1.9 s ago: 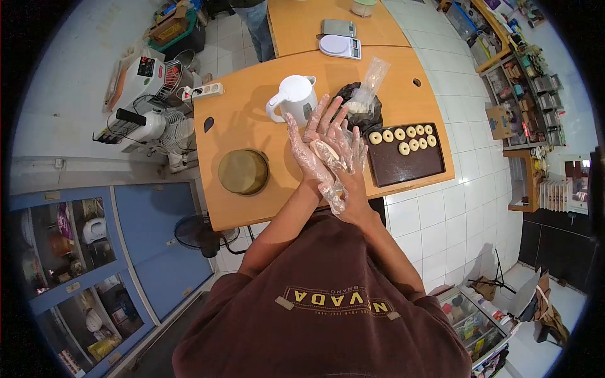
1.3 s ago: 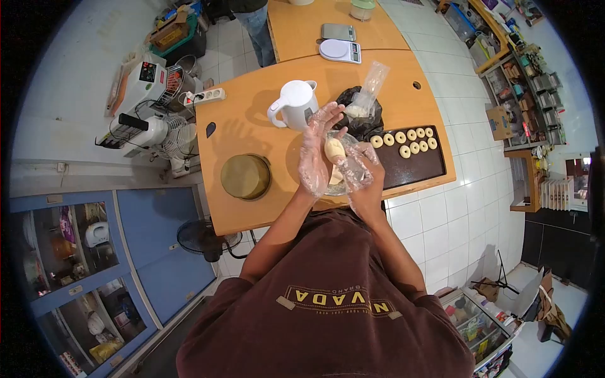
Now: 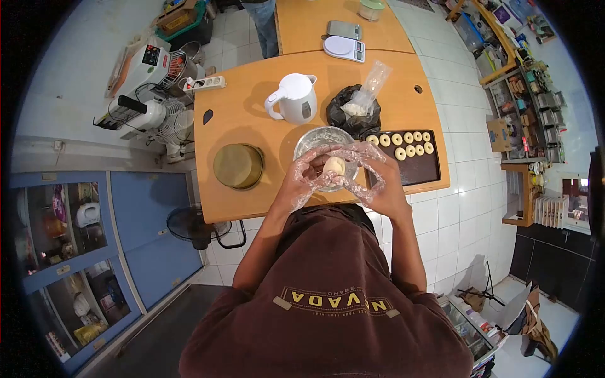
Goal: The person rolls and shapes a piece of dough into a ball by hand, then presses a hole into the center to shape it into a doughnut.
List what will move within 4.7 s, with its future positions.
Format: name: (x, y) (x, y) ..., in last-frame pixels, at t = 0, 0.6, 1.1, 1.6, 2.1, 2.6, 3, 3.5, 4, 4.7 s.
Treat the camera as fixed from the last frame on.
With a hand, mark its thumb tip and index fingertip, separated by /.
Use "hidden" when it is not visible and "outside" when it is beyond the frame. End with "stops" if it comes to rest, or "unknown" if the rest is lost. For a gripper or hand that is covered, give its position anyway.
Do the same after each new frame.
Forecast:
small pale dough ball: (335, 167) (345, 157) (351, 153) (353, 145) (356, 147) (352, 143) (350, 148) (349, 149) (349, 151) (353, 161)
left hand: (336, 175)/(337, 146) (338, 159)/(340, 148) (344, 154)/(344, 147) (345, 148)/(344, 138) (348, 150)/(350, 142) (338, 145)/(338, 136) (338, 150)/(339, 140) (342, 153)/(341, 140) (350, 157)/(347, 139) (353, 167)/(353, 154)
right hand: (346, 183)/(348, 156) (359, 163)/(362, 142) (368, 164)/(366, 147) (371, 162)/(369, 139) (371, 160)/(370, 140) (367, 154)/(365, 134) (364, 153)/(360, 138) (366, 158)/(362, 141) (367, 157)/(365, 143) (369, 165)/(364, 152)

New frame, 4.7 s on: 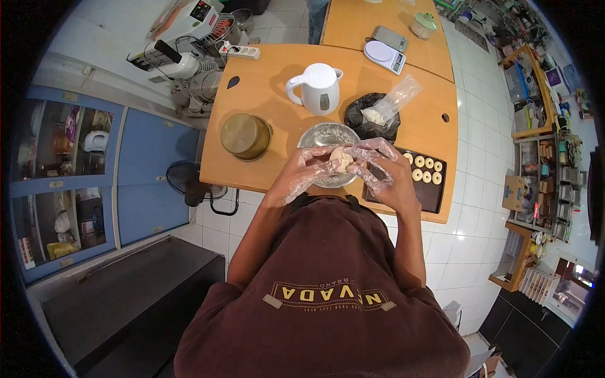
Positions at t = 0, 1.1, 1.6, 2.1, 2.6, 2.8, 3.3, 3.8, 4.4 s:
small pale dough ball: (340, 159) (340, 163) (337, 157) (338, 162) (338, 161) (341, 159) (336, 149) stops
left hand: (338, 165)/(345, 152) (335, 168)/(340, 153) (339, 170)/(339, 144) (326, 149)/(341, 154) (329, 147)/(340, 153) (335, 148)/(345, 152) (328, 144)/(338, 147) (323, 139)/(335, 148) (324, 138)/(341, 138)
right hand: (356, 168)/(353, 152) (357, 176)/(356, 155) (354, 162)/(355, 151) (356, 173)/(356, 152) (357, 171)/(356, 150) (359, 171)/(359, 145) (352, 159)/(352, 142) (349, 161)/(348, 143) (351, 156)/(352, 142)

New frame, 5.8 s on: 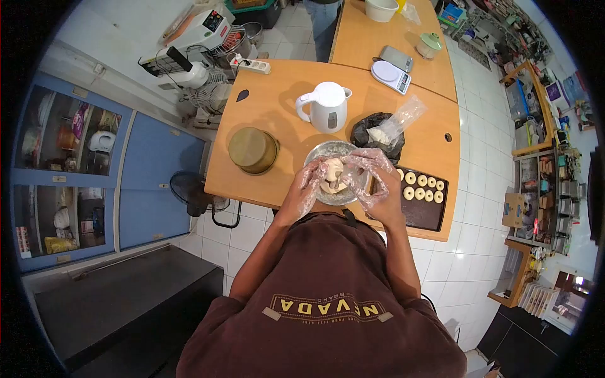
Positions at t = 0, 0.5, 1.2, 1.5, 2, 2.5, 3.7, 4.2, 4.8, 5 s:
small pale dough ball: (333, 169) (330, 176) (325, 178) (324, 184) (329, 179) (330, 172) (316, 168) (314, 171) stops
left hand: (325, 169)/(331, 158) (322, 164)/(335, 159) (311, 168)/(322, 161) (312, 173)/(325, 172) (315, 171)/(324, 166) (321, 163)/(333, 162) (302, 133)/(338, 126) (298, 138)/(335, 131) (297, 141)/(331, 135) (297, 143)/(331, 138)
right hand: (347, 180)/(349, 161) (343, 183)/(346, 168) (335, 187)/(335, 172) (340, 193)/(336, 175) (344, 189)/(343, 172) (344, 180)/(345, 166) (327, 179)/(330, 164) (326, 181)/(329, 165) (329, 181)/(331, 170) (330, 183)/(332, 168)

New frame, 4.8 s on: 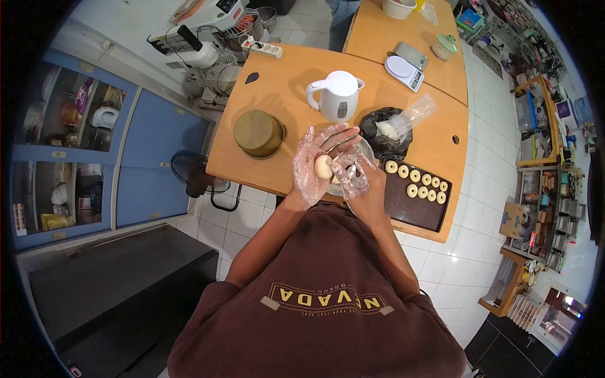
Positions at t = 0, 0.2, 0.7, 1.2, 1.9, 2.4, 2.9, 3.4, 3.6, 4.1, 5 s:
small pale dough ball: (324, 167) (323, 163) (323, 167) (320, 169) (318, 172) (321, 171) (318, 170) (316, 168) (314, 169) (310, 169) (322, 173)
left hand: (309, 127)/(344, 123) (308, 128)/(344, 127) (310, 129)/(348, 128) (308, 134)/(342, 132) (297, 134)/(340, 130) (299, 132)/(340, 129) (299, 131)/(338, 130) (294, 130)/(338, 127) (293, 129)/(335, 128) (287, 132)/(329, 128) (296, 133)/(324, 112)
right hand: (338, 170)/(341, 159) (339, 173)/(343, 158) (336, 173)/(339, 162) (333, 177)/(334, 164) (333, 182)/(335, 167) (331, 179)/(335, 163) (332, 180)/(333, 162) (325, 177)/(330, 160) (328, 177)/(332, 163) (325, 180)/(328, 166) (298, 173)/(309, 126)

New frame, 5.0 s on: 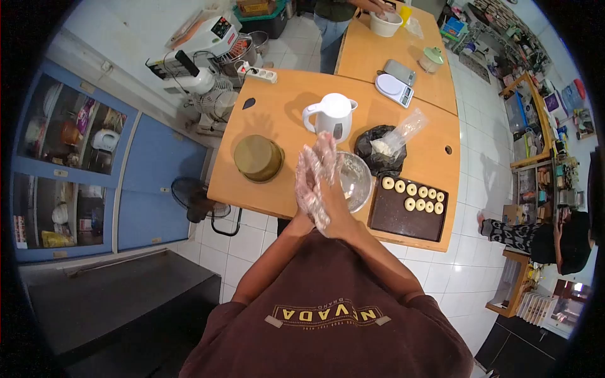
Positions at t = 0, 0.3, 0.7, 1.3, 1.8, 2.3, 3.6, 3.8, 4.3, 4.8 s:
small pale dough ball: (324, 191) (329, 192) (337, 191) (337, 186) (329, 182) (323, 180) (252, 160) (256, 169) hidden hidden
left hand: (298, 155)/(322, 134) (304, 169)/(325, 140) (326, 174)/(334, 141) (322, 155)/(328, 136) (299, 150)/(315, 119) (286, 161)/(310, 118) (227, 130)/(263, 103) (241, 145)/(273, 129) unknown
right hand: (302, 193)/(310, 148) (333, 175)/(335, 135) (342, 177)/(346, 129) (340, 193)/(342, 142) (338, 187)/(332, 143) (326, 178)/(330, 138) (253, 161)/(274, 125) (248, 161)/(271, 126) unknown

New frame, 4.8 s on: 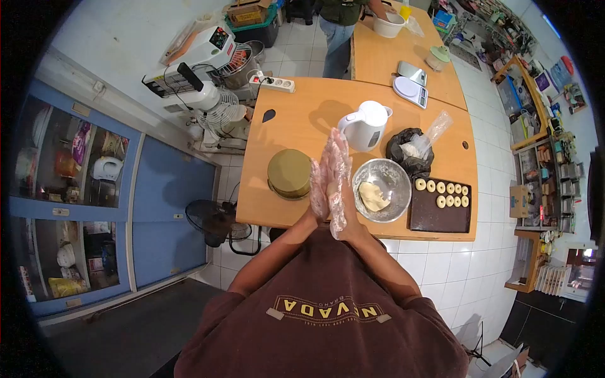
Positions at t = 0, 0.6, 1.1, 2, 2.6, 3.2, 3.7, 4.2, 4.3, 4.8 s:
small pale dough ball: hidden hidden hidden (333, 209) (355, 210) (396, 195) (453, 208) (490, 218) (486, 216) (489, 204)
left hand: (312, 161)/(333, 138) (311, 171)/(335, 147) (318, 173)/(338, 148) (301, 199)/(324, 152) (330, 195)/(352, 144) unknown
right hand: (334, 192)/(337, 141) (337, 190)/(342, 142) (343, 199)/(347, 149) (340, 201)/(338, 159) unknown

